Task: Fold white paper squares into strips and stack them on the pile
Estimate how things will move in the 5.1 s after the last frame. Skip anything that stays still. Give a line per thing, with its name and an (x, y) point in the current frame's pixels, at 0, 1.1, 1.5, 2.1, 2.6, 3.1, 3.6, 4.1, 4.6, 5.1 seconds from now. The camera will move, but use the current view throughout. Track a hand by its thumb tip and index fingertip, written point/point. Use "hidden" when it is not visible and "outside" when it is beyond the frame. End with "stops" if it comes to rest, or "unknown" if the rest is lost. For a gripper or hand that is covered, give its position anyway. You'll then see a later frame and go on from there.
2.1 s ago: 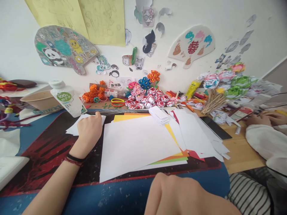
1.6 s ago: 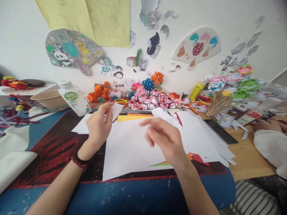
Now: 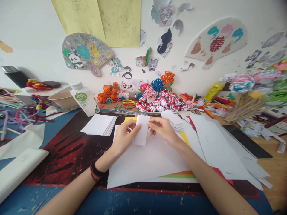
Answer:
white paper square: (142, 130) (143, 131) (142, 131) (142, 131) (143, 131) (142, 131) (143, 134) (142, 137) (142, 140) (144, 137)
left hand: (140, 124)/(141, 126) (141, 125)/(141, 128) (141, 125)/(141, 128) (141, 125)/(141, 128) (141, 125)/(141, 128) (140, 125)/(140, 128) (140, 124)/(141, 123) (139, 122)/(139, 125) (136, 122)/(135, 128) (138, 124)/(137, 130)
right hand: (148, 123)/(148, 127) (150, 121)/(149, 127) (150, 121)/(150, 127) (150, 121)/(150, 128) (151, 121)/(149, 126) (148, 125)/(149, 127) (149, 125)/(150, 130) (148, 128)/(149, 133) (146, 131)/(150, 135) (148, 128)/(150, 133)

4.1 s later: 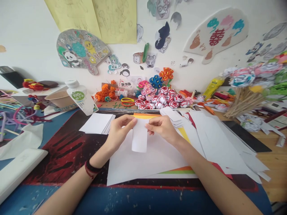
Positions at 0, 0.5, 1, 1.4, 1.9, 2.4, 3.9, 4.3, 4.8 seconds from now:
white paper square: (140, 135) (140, 137) (142, 135) (144, 132) (148, 126) (150, 123) (144, 129) (145, 135) (145, 135)
left hand: (137, 120)/(137, 123) (134, 120)/(133, 126) (136, 121)/(135, 128) (138, 123)/(136, 131) (141, 126)/(137, 135) (142, 125)/(137, 135) (139, 124)/(139, 130) (142, 128)/(142, 133) (141, 129)/(139, 135)
right hand: (146, 126)/(147, 131) (144, 128)/(148, 133) (146, 126)/(149, 130) (148, 123)/(150, 127) (153, 118)/(155, 123) (156, 114)/(159, 120) (148, 121)/(147, 120) (146, 125)/(146, 126) (148, 124)/(146, 126)

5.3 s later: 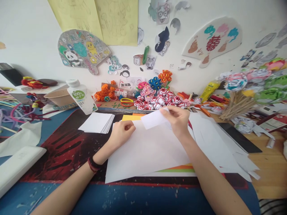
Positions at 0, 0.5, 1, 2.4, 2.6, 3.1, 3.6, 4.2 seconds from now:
white paper square: (155, 119) (144, 128) (147, 138) (143, 130) (143, 130) (137, 119) (144, 127) (144, 138)
left hand: (132, 127)/(132, 132) (136, 121)/(135, 126) (141, 127)/(140, 131) (135, 121)/(136, 125) (135, 121)/(135, 124) (136, 121)/(137, 120) (140, 125)/(140, 124) (139, 130)/(136, 136)
right hand: (161, 111)/(161, 111) (149, 123)/(149, 123) (146, 131)/(145, 134) (156, 128)/(156, 131) (156, 128)/(157, 131) (143, 127)/(138, 121) (145, 124)/(151, 131) (145, 126)/(142, 130)

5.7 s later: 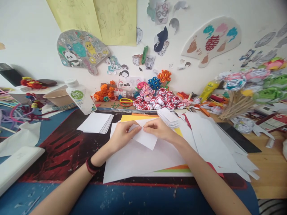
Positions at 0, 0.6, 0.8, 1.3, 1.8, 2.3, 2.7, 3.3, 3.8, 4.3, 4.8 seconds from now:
white paper square: (145, 137) (147, 137) (146, 137) (146, 138) (140, 131) (133, 118) (136, 122) (143, 129) (142, 134) (142, 143) (141, 145)
left hand: (140, 127)/(141, 130) (141, 127)/(141, 130) (141, 127)/(141, 131) (140, 128)/(142, 129) (133, 122)/(135, 124) (127, 114)/(127, 115) (130, 118)/(129, 117) (136, 122)/(137, 125) (137, 121)/(137, 124) (142, 127)/(141, 128) (142, 128)/(142, 132)
right hand: (143, 129)/(143, 133) (146, 127)/(150, 133) (146, 128)/(148, 133) (147, 129)/(150, 134) (150, 128)/(151, 132) (146, 123)/(143, 125) (146, 123)/(146, 127) (148, 123)/(153, 128) (148, 122)/(145, 124) (145, 128)/(143, 131) (144, 130)/(142, 134)

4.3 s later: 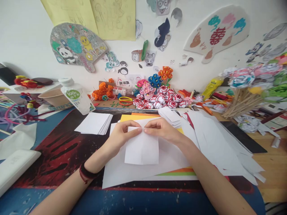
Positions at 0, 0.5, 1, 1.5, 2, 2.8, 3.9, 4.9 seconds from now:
white paper square: (142, 146) (142, 148) (143, 147) (143, 127) (141, 137) (143, 144) (145, 130) (149, 145)
left hand: (143, 129)/(141, 129) (143, 130)/(142, 134) (141, 127)/(141, 130) (143, 130)/(141, 119) (141, 128)/(142, 132) (139, 135)/(134, 140) (138, 124)/(139, 127) (139, 132)/(141, 137)
right hand: (146, 130)/(144, 133) (144, 132)/(143, 136) (145, 129)/(143, 133) (147, 122)/(144, 117) (145, 124)/(145, 124) (145, 129)/(144, 134) (152, 117)/(155, 120) (150, 135)/(151, 139)

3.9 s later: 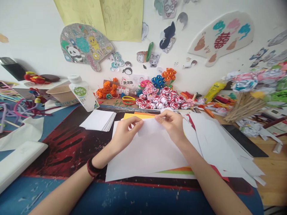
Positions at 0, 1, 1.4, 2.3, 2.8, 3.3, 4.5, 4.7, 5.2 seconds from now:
white paper square: (148, 128) (152, 142) (137, 121) (148, 128) (161, 120) (148, 128) (139, 119) (143, 118) (146, 125)
left hand: (142, 122)/(143, 125) (143, 130)/(144, 135) (127, 114)/(128, 117) (141, 126)/(141, 130) (136, 129)/(136, 133) (141, 122)/(140, 127) (130, 114)/(130, 117) (136, 118)/(135, 113) (138, 120)/(139, 122)
right hand: (156, 116)/(158, 119) (153, 134)/(154, 137) (160, 125)/(162, 129) (147, 123)/(150, 128) (165, 112)/(162, 115) (152, 126)/(151, 127) (155, 118)/(151, 125) (152, 120)/(151, 124) (154, 127)/(154, 129)

